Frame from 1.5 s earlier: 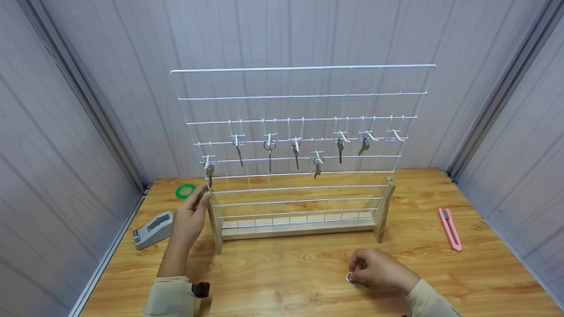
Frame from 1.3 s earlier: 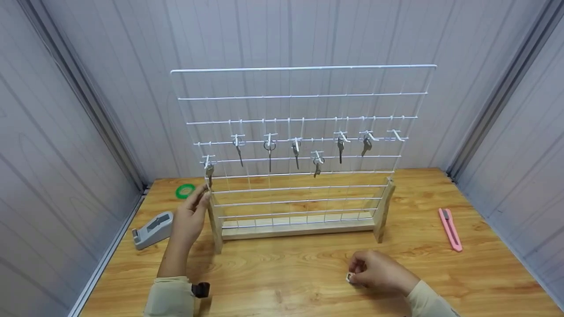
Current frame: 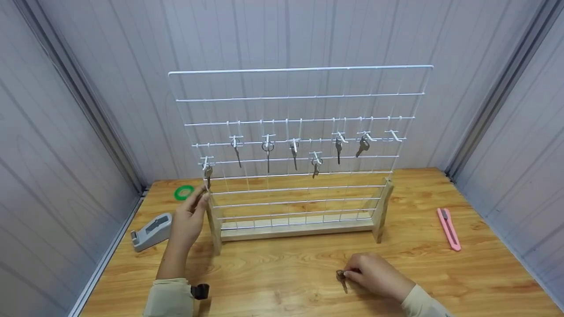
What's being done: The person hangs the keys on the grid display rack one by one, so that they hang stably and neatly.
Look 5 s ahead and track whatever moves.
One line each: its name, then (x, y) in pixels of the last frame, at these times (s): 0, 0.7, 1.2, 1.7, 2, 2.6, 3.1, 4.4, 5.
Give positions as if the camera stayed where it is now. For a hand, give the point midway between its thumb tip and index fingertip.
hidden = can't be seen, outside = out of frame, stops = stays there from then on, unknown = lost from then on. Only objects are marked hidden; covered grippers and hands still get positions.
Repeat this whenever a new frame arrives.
silver key on a ring: (341, 278) (333, 260) (332, 256) (344, 240) (353, 232) (373, 211) (393, 181) (394, 153) (390, 148)
right hand: (340, 274) (331, 257) (331, 251) (344, 234) (355, 222) (376, 198) (394, 166) (396, 136) (391, 140)

